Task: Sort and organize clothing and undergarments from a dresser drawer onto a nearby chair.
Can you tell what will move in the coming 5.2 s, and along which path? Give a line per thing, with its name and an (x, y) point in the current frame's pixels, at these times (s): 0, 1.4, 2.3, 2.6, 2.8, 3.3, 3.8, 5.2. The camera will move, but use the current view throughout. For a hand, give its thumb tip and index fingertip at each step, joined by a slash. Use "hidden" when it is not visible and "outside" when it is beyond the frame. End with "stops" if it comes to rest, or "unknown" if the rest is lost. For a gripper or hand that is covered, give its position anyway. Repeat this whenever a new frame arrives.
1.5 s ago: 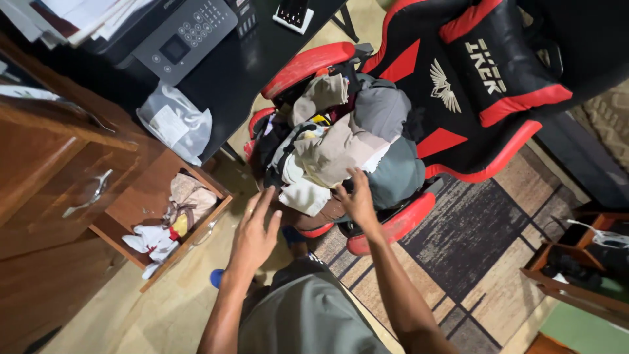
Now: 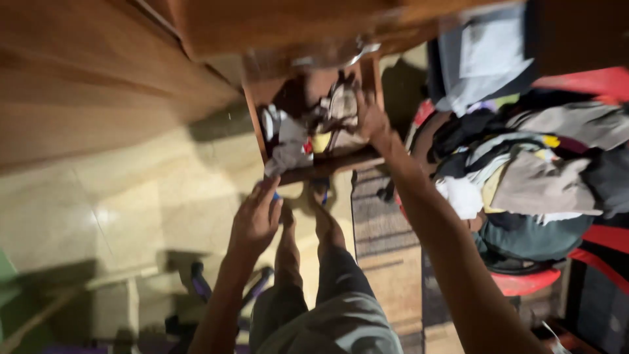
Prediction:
beige lace bra: (343, 106) (419, 193) (602, 185) stops
beige bra with brown band: (332, 110) (379, 204) (460, 188) (475, 225) (497, 209) (587, 155) stops
bunch of white socks and red underwear: (292, 141) (292, 141) (292, 141) (292, 141) (292, 141) (292, 141) (292, 141) (410, 113)
left hand: (280, 197)/(275, 173) (434, 207)/(425, 203) (540, 183)/(531, 177) (592, 230)/(573, 224) (594, 221)/(575, 199) (422, 215)/(417, 190) (304, 175)/(299, 161) (317, 136)/(319, 119)
right hand: (351, 125)/(359, 86) (436, 223)/(471, 199) outside (541, 261)/(601, 229) (580, 251)/(610, 221) (506, 215)/(511, 206) (349, 146)/(353, 125) (420, 138)/(430, 120)

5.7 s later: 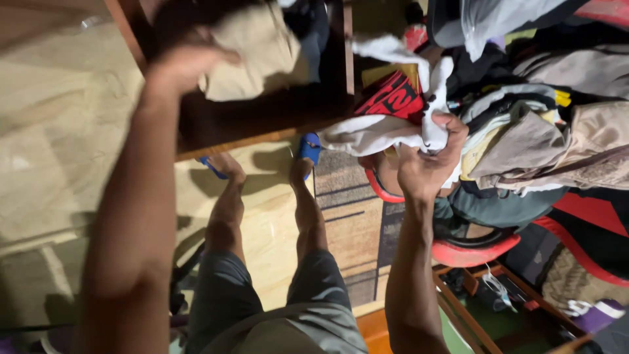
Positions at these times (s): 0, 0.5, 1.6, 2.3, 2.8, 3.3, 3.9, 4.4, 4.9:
bunch of white socks and red underwear: (398, 103) (394, 93) (518, 221) (587, 211) (570, 212) stops
cream underwear: (254, 54) (310, 40) (423, 218) (470, 222) (481, 218) stops
dark navy garment: (311, 34) hidden (458, 185) (481, 199) stops
left hand: (241, 65)/(232, 57) (323, 43)/(275, 29) (435, 240)/(426, 205) (479, 194)/(452, 185) (491, 234)/(479, 204) (359, 212)/(355, 189) (234, 160)/(213, 129) (206, 158)/(174, 122) (193, 178)/(159, 144)
right hand: (404, 141)/(432, 117) (401, 133)/(429, 108) (508, 246)/(544, 243) (543, 226)/(592, 231) (533, 262)/(566, 256) (520, 235)/(525, 224) (357, 136)/(353, 124) (235, 8)/(259, 26) outside

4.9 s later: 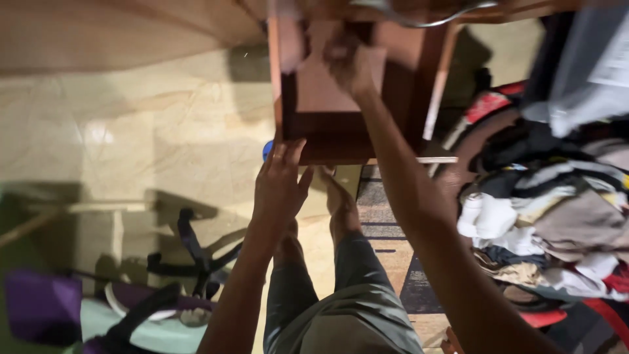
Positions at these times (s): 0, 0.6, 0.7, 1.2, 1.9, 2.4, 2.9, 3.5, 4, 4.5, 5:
taupe gray underwear: (580, 224) (580, 224) (580, 224) (580, 224) (580, 224) (580, 224) (580, 224) (580, 224) (580, 224) (543, 217) outside
wooden drawer: (354, 88) (350, 87) (353, 88) (354, 91) (355, 88) (351, 94) (344, 115) stops
left hand: (313, 164)/(303, 137) (304, 157)/(306, 154) (305, 162)/(306, 157) (298, 173)/(306, 159) (300, 156)/(305, 150) (301, 165)/(307, 155) (379, 233)/(387, 200) outside/(579, 326) (561, 344)/(585, 312) (595, 311)/(616, 280) (619, 297)/outside
right hand: (354, 39)/(345, 41) (399, 150)/(388, 142) (398, 153)/(386, 144) (399, 162)/(387, 151) (393, 152)/(390, 141) (384, 156)/(383, 147) (426, 220)/(437, 202) (541, 326)/(559, 310) (547, 288)/(549, 283) (552, 230)/(576, 212) outside

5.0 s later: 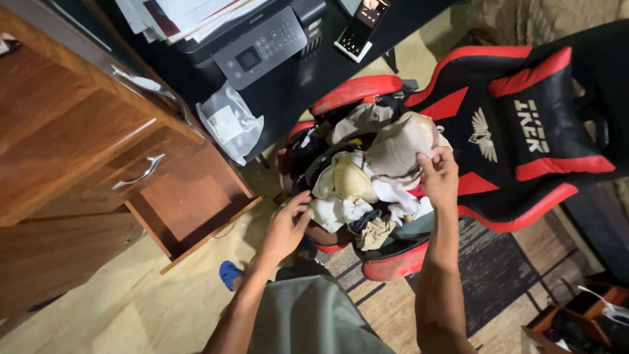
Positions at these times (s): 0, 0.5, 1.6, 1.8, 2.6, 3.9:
taupe gray underwear: (401, 148) (329, 196) (2, 340) outside outside outside
left hand: (309, 212)/(306, 191) (327, 220)/(315, 203) outside outside outside outside
right hand: (418, 155)/(424, 155) (360, 195)/(364, 177) (57, 310)/(25, 300) outside (45, 267)/(62, 260) outside

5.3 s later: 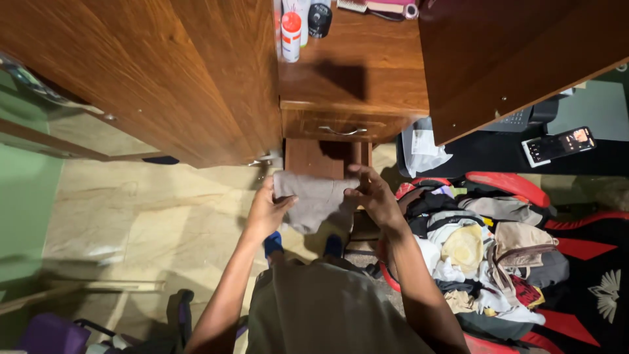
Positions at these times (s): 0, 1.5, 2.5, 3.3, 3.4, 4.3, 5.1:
taupe gray underwear: (314, 200) (311, 200) (325, 225) (333, 219) (335, 215) (318, 154) (326, 143)
left hand: (298, 200)/(295, 184) (283, 211)/(279, 195) (302, 210)/(301, 195) (309, 206)/(304, 196) (305, 193)/(301, 186) (299, 184)/(286, 169) (304, 191)/(294, 172)
right hand: (348, 194)/(352, 171) (336, 194)/(319, 196) (339, 219)/(342, 215) (352, 208)/(353, 195) (351, 196)/(354, 189) (325, 164)/(329, 151) (304, 164)/(304, 142)

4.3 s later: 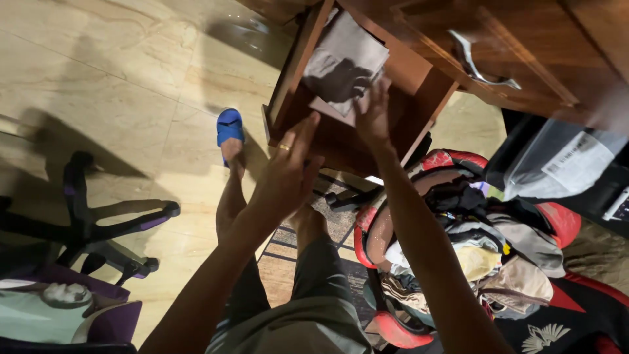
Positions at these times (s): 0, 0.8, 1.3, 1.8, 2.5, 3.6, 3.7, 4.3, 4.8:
cream underwear: (403, 290) (403, 290) (403, 290) (403, 290) (403, 290) (377, 305) (380, 308) (398, 339) outside
taupe gray underwear: (344, 61) (365, 46) (299, 64) stops
left hand: (319, 157)/(309, 113) (319, 167)/(320, 122) (354, 168)/(363, 121) (476, 290)/(528, 261) outside/(518, 352) outside/(457, 353) outside (431, 351)/(446, 336) outside/(446, 339)
right hand: (358, 97)/(378, 78) (322, 75)/(342, 34) (348, 106)/(368, 78) (478, 248)/(502, 237) (443, 317)/(450, 313) (376, 308)/(377, 315) (380, 307)/(378, 301) (406, 350)/(401, 341) outside

